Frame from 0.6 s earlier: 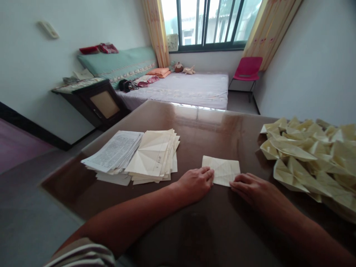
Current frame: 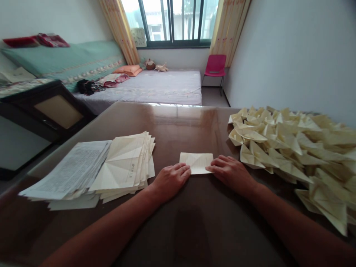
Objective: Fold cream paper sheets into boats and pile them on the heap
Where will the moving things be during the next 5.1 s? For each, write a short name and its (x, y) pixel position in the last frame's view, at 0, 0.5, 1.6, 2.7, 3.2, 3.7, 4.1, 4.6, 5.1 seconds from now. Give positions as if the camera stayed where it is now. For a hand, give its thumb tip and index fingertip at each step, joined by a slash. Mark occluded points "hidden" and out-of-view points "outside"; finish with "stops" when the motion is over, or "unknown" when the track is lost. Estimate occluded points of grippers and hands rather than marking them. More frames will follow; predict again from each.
folded cream paper sheet: (196, 163) (201, 170) (201, 163) (200, 163) (200, 163) (202, 162) (201, 163) (202, 163) (203, 161)
left hand: (187, 176)/(191, 172) (193, 182)/(197, 178) (191, 173)/(198, 169) (199, 182)/(203, 168) (198, 184)/(202, 170) (197, 182)/(201, 170) (194, 184)/(197, 170) (192, 175)/(192, 157) (190, 171)/(193, 152)
right hand: (212, 171)/(207, 170) (205, 186)/(206, 188) (207, 162)/(213, 165) (207, 159)/(212, 164) (207, 159)/(210, 159) (195, 204)/(196, 167) (201, 200)/(205, 168) (206, 172)/(205, 162) (211, 166)/(210, 146)

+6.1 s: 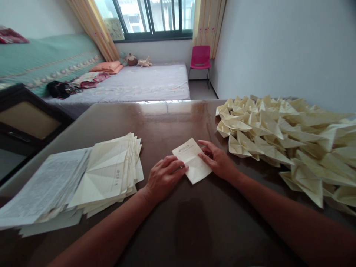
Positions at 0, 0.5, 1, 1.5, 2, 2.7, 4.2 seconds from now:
right hand: (200, 154)/(199, 141) (197, 180)/(195, 178) (194, 165)/(202, 168) (194, 162)/(201, 166) (194, 162)/(201, 165) (200, 179)/(192, 170) (198, 162)/(191, 159)

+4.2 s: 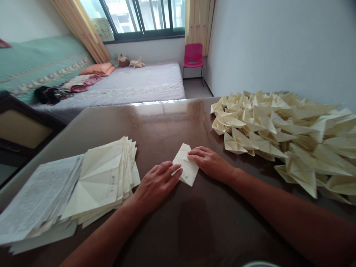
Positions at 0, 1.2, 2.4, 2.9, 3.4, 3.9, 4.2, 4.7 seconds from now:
folded cream paper sheet: (185, 165) (183, 162) (183, 162) (183, 160) (184, 159) (185, 162) (188, 167) (195, 179)
left hand: (176, 180)/(183, 171) (179, 170)/(176, 176) (179, 168)/(181, 160) (191, 190)/(192, 166) (184, 180)/(191, 168) (180, 177)/(187, 171) (187, 185)/(187, 172) (186, 183)/(190, 176)
right hand: (194, 162)/(187, 159) (192, 169)/(192, 171) (188, 169)/(195, 169) (194, 171)/(188, 167) (200, 180)/(193, 173) (192, 161)/(188, 154) (195, 172)/(193, 164) (194, 163)/(189, 159)

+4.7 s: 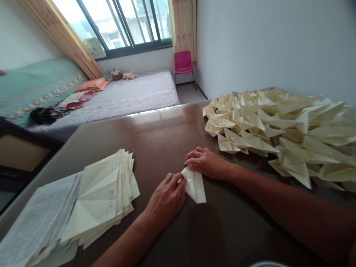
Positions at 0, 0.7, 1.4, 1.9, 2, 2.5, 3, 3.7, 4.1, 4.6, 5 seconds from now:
folded cream paper sheet: (194, 183) (185, 174) (184, 174) (182, 175) (182, 175) (182, 176) (183, 175) (182, 174) (182, 175) stops
left hand: (184, 189)/(188, 181) (182, 187)/(183, 176) (181, 189)/(182, 176) (181, 187)/(181, 179) (177, 185)/(180, 181) (173, 174)/(176, 172) (171, 176)/(177, 167) (178, 187)/(184, 175) (172, 187)/(176, 176) stops
right hand: (191, 168)/(186, 165) (192, 173)/(191, 171) (198, 176)/(189, 174) (194, 180)/(192, 181) (194, 179)/(194, 180) (192, 171)/(192, 171) (190, 170)/(191, 170) (197, 185)/(189, 177) (203, 184)/(197, 178) (188, 174)/(191, 168) (191, 176)/(191, 170)

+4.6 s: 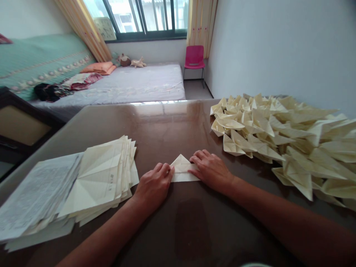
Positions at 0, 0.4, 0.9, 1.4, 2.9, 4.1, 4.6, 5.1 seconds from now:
folded cream paper sheet: (183, 170) (182, 172) (182, 168) (184, 158) (186, 163) (188, 161) (189, 162) (185, 175)
left hand: (168, 178)/(173, 169) (170, 177)/(175, 170) (171, 175)/(175, 169) (185, 177)/(185, 174) (176, 171)/(178, 168) (183, 179)/(191, 168) (181, 179)/(188, 169) (181, 175)/(187, 165)
right hand: (190, 170)/(192, 164) (192, 171)/(193, 166) (194, 165)/(191, 160) (195, 172)/(190, 169) (199, 158)/(197, 160) (199, 174)/(191, 167) (206, 160)/(203, 159) (194, 163)/(194, 166)

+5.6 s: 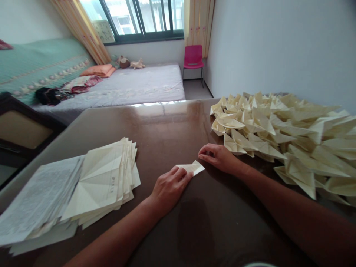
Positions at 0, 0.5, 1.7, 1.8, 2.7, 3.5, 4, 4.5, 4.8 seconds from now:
folded cream paper sheet: (190, 169) (191, 170) (189, 172) (189, 172) (188, 172) (184, 162) (185, 154) (186, 153) (189, 164)
left hand: (189, 182)/(192, 174) (189, 183)/(193, 175) (187, 176)/(189, 164) (187, 176)/(188, 162) (185, 171)/(189, 161) (175, 161)/(175, 151) (171, 159)/(174, 160) (173, 162)/(177, 159) (174, 165)/(176, 163)
right hand: (199, 157)/(200, 158) (199, 165)/(198, 165) (195, 164)/(196, 166) (195, 164)/(196, 165) (197, 165)/(196, 165) (198, 160)/(199, 166) (198, 156)/(201, 162) (199, 153)/(202, 158) (201, 168)/(208, 174)

